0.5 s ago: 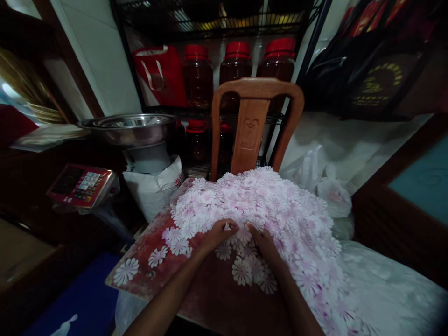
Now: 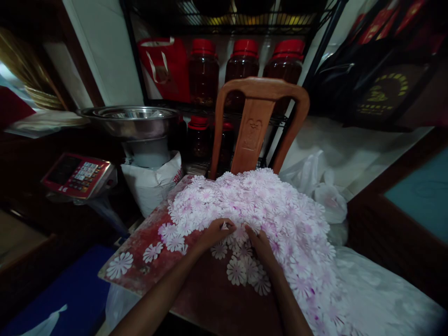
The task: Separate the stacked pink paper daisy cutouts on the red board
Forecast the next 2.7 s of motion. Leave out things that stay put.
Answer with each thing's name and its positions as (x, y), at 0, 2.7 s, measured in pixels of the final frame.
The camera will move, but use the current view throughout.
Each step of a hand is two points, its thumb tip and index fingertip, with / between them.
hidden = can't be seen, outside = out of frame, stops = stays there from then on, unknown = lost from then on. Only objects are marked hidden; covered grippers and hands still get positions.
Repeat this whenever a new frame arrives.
pink paper daisy cutout: (225, 226) (197, 321)
left hand: (234, 227)/(235, 229) (218, 317)/(203, 313)
right hand: (248, 228)/(245, 235) outside

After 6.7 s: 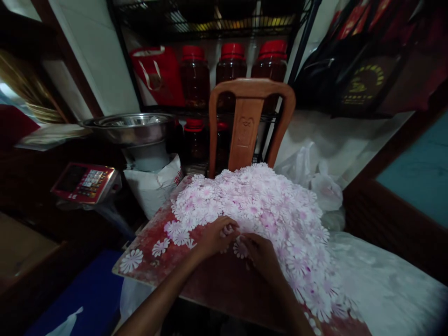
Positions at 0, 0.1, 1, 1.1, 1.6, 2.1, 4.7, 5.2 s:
small stack of pink paper daisies: (234, 231) (236, 227) (237, 234) (238, 234) (239, 234) (230, 226) hidden (248, 231)
left hand: (238, 232)/(238, 229) (240, 232)/(238, 224) (237, 233)/(233, 236) (237, 234)/(233, 236) (239, 238)/(236, 238) (227, 231)/(226, 229) (243, 223)/(243, 225) (243, 226)/(243, 226)
right hand: (245, 238)/(239, 237) (245, 231)/(240, 234) (242, 234)/(243, 237) (243, 233)/(243, 237) (243, 233)/(242, 237) (254, 228)/(250, 226) (252, 229)/(252, 227) (248, 228)/(247, 229)

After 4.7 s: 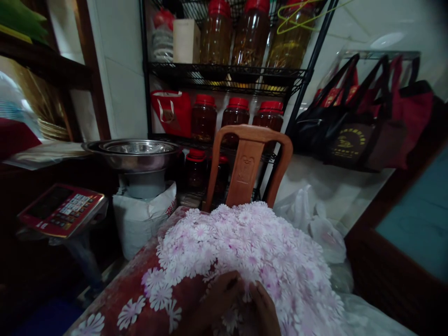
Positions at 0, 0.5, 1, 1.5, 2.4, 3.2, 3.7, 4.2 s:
small stack of pink paper daisies: hidden (247, 294) (245, 298) (241, 296) (233, 292) (235, 293) (237, 293) (241, 301)
left hand: (242, 282)/(241, 283) (242, 286)/(241, 285) (243, 285)/(240, 290) (240, 322)/(236, 335) (236, 294)/(232, 284) (235, 288)/(232, 275) (240, 299)/(236, 301) (239, 301)/(236, 298)
right hand: (252, 291)/(251, 286) (248, 290)/(246, 289) (250, 292)/(247, 290) (255, 288)/(248, 297) (238, 297)/(235, 296) (237, 300)/(238, 303) (242, 298)/(244, 307) (239, 299)/(246, 310)

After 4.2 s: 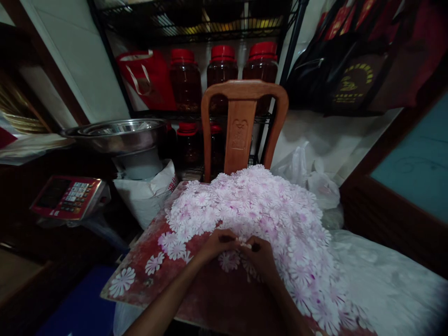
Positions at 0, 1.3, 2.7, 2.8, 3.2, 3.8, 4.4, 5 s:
pink paper daisy cutout: hidden hidden hidden hidden hidden (233, 245) (236, 310) (236, 310)
small stack of pink paper daisies: (242, 245) hidden (233, 241) (232, 241) (227, 238) (232, 241) (237, 244) (236, 243)
left hand: (239, 244)/(238, 243) (225, 241)/(229, 271) (231, 234)/(232, 238) (230, 232)/(230, 236) (226, 229)/(224, 238) (229, 232)/(232, 233) (233, 237)/(234, 239) (232, 236)/(230, 238)
right hand: (240, 244)/(247, 251) (253, 233)/(254, 241) (238, 246)/(237, 248) (239, 245)/(238, 250) (238, 259)/(241, 273) (241, 250)/(239, 254) (243, 244)/(242, 241) (241, 245)/(240, 249)

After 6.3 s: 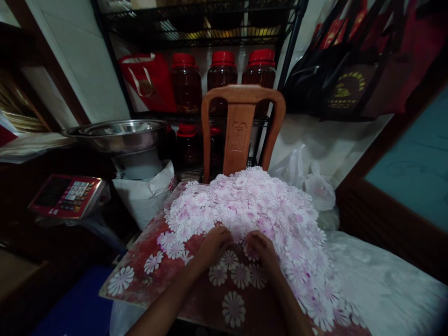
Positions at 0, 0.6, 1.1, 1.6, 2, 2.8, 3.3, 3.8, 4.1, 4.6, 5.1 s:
small stack of pink paper daisies: hidden hidden hidden hidden hidden hidden (237, 241) (230, 252) (231, 252) (235, 243) (231, 243)
left hand: (233, 243)/(233, 245) (232, 240)/(233, 230) (233, 243)/(231, 247) (236, 246)/(236, 248) (233, 241)/(234, 244) (230, 238)/(231, 240) (237, 247)/(238, 243) (233, 238)/(234, 241) (236, 242)/(234, 238) (235, 243)/(228, 245) (234, 244)/(227, 246)
right hand: (250, 237)/(247, 239) (243, 246)/(244, 255) (239, 260)/(238, 263) (247, 258)/(240, 262) (239, 246)/(238, 240) (247, 243)/(246, 237) (242, 244)/(239, 247) (253, 276)/(245, 289) (235, 255)/(237, 247) (238, 248)/(241, 247) (237, 252)/(235, 246)

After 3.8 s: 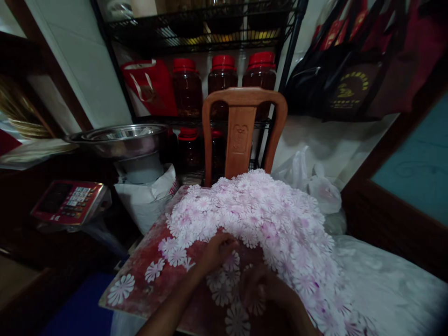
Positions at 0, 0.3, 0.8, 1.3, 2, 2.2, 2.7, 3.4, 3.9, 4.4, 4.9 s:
pink paper daisy cutout: (237, 321) (237, 321) (237, 321) (237, 321) (237, 321) (237, 321) (237, 321) (237, 321) (237, 321) (234, 333) outside
small stack of pink paper daisies: (232, 259) (233, 258) (237, 249) (234, 249) (237, 247) (238, 249) (230, 244) hidden hidden hidden hidden
left hand: (236, 244)/(236, 246) (239, 248)/(237, 243) (237, 248)/(231, 250) (237, 250)/(230, 251) (237, 251)/(230, 247) (238, 254)/(232, 250) (231, 242)/(230, 248) (234, 243)/(234, 244) (228, 281)/(227, 275) (226, 307)/(226, 312) (215, 316)/(213, 321)
right hand: (257, 286)/(249, 299) (237, 262)/(240, 253) (240, 254)/(244, 253) (239, 259)/(238, 252) (249, 252)/(247, 247) (244, 253)/(243, 257) (258, 265)/(256, 285) (243, 281)/(243, 275) (262, 299)/(257, 284) (234, 314)/(233, 312) outside

